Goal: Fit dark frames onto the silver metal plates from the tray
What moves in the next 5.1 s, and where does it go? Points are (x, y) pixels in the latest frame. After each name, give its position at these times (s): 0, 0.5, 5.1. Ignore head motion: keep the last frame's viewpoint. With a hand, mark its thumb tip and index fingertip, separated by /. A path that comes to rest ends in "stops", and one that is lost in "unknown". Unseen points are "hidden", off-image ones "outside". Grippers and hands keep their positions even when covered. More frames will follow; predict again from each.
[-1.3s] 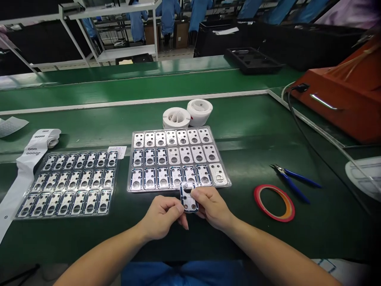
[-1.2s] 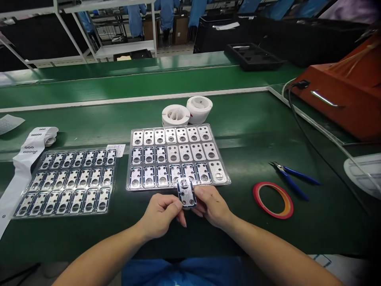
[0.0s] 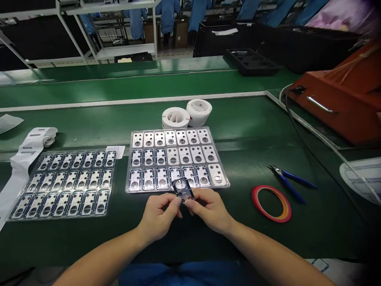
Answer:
silver plate with dark frame: (183, 191) (178, 162) (170, 153)
left hand: (178, 199)/(181, 215) (187, 214)/(191, 219) unknown
right hand: (185, 201)/(191, 211) (181, 159)/(177, 158) outside

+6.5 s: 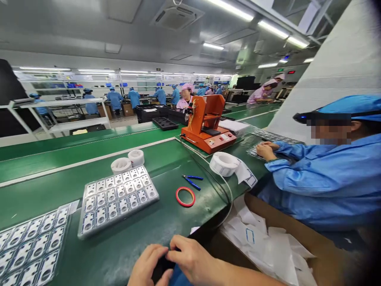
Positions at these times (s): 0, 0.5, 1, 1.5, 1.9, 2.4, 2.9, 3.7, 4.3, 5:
silver metal plate: (151, 191) (151, 191) (151, 191) (151, 191) (151, 191) (151, 191) (151, 191) (153, 191) (146, 187) (118, 208)
thin dark frame: (199, 239) (146, 255) (143, 249) (143, 241) (145, 226) (157, 220) (164, 225) (167, 226) (165, 227) (124, 203)
left hand: (169, 272)/(171, 252) (139, 260)/(140, 261) (132, 255)/(132, 254) (134, 246)/(134, 247) (135, 239)/(133, 225) (128, 193)/(129, 191) (145, 194)/(144, 193) (152, 190)/(150, 191) (150, 188)/(149, 192) (113, 203)/(115, 202)
right hand: (174, 257)/(171, 264) (154, 245)/(150, 242) (150, 244)/(151, 248) (154, 235)/(150, 242) (155, 227)/(150, 229) (169, 223)/(162, 224) (174, 223)/(168, 223) (175, 228)/(173, 226) (175, 226)/(173, 225) (126, 200)/(131, 197)

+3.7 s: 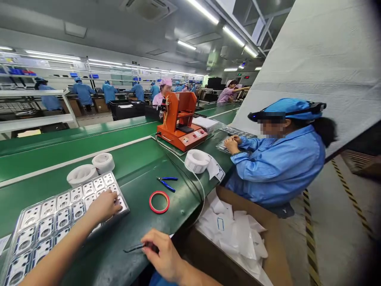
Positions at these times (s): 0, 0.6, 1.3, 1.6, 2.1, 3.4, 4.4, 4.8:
silver metal plate: (120, 205) (107, 205) (62, 242) (68, 241) (73, 240) (76, 242) stops
thin dark frame: (135, 248) (129, 253) (68, 235) (72, 237) (75, 240) (77, 243) stops
left hand: (118, 205)/(116, 206) (112, 206)/(112, 210) (54, 239)/(63, 233) (58, 239)/(67, 235) (64, 246)/(74, 235) (67, 249)/(79, 237) stops
right hand: (143, 250)/(140, 248) (141, 249)/(140, 248) (73, 232)/(85, 222) (77, 237)/(86, 228) (81, 238)/(87, 232) (82, 240)/(88, 235) stops

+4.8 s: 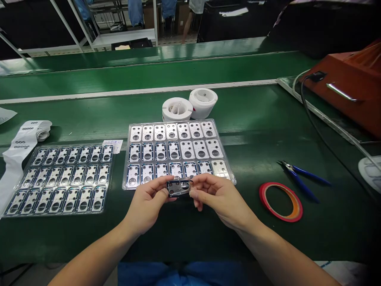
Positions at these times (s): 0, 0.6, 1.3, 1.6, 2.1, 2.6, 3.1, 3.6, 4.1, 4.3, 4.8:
silver metal plate: (179, 188) (179, 187) (179, 188) (179, 188) (179, 188) (179, 187) (179, 187) (178, 187) (182, 187) (185, 185) (187, 192)
thin dark frame: (179, 188) (179, 187) (179, 188) (179, 188) (179, 188) (179, 187) (179, 187) (178, 187) (182, 187) (185, 185) (187, 192)
left hand: (172, 187)/(175, 178) (173, 187)/(176, 177) (173, 188)/(176, 178) (174, 187)/(176, 178) (174, 186)/(176, 179) (173, 183)/(174, 177) (175, 187)/(175, 178) (178, 193)/(177, 179) (172, 187)/(174, 175) (178, 192)/(177, 180) (182, 198)/(183, 197)
right hand: (188, 192)/(189, 186) (188, 192)/(188, 187) (188, 192)/(188, 187) (188, 193)/(188, 187) (187, 193)/(188, 187) (190, 191)/(186, 185) (192, 189)/(186, 186) (192, 193)/(184, 183) (175, 203)/(173, 211) (182, 195)/(186, 213) (192, 189)/(200, 205)

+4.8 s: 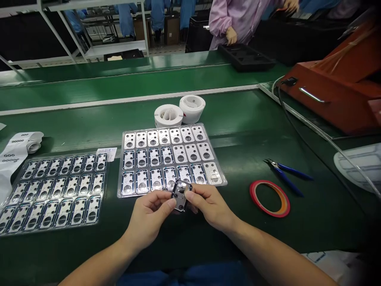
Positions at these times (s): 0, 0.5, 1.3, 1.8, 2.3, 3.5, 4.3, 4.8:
silver metal plate: (181, 195) (183, 199) (183, 222) (187, 218) (176, 218) (216, 172) (211, 168) (211, 168)
thin dark frame: (181, 195) (183, 199) (183, 222) (187, 218) (176, 218) (216, 172) (211, 168) (211, 168)
left hand: (176, 202)/(177, 201) (178, 205)/(177, 205) (182, 209)/(180, 219) (182, 214)/(186, 220) (176, 205)/(168, 218) (183, 213)/(175, 225) (182, 211)/(175, 222) (188, 209)/(178, 210)
right hand: (185, 192)/(194, 208) (189, 186)/(191, 204) (179, 200)/(191, 214) (181, 194)/(190, 211) (179, 207)/(192, 214) (224, 176)/(223, 170) (233, 179)/(224, 177) (364, 267)/(342, 264)

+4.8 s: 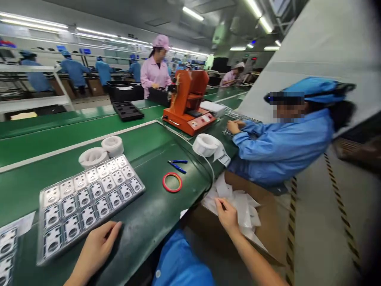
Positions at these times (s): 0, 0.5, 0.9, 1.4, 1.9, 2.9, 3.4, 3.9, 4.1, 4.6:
thin dark frame: hidden hidden (225, 173) (225, 172) (224, 170) (224, 174) (227, 182) (213, 203) (206, 208) (181, 224)
left hand: (122, 227)/(119, 236) (126, 226)/(121, 231) (131, 222)/(123, 229) (128, 222)/(122, 232) (125, 223)/(120, 234) (124, 224)/(119, 234) (124, 224)/(119, 235) (124, 225)/(120, 236) (132, 232)/(133, 241) (148, 280)/(152, 265)

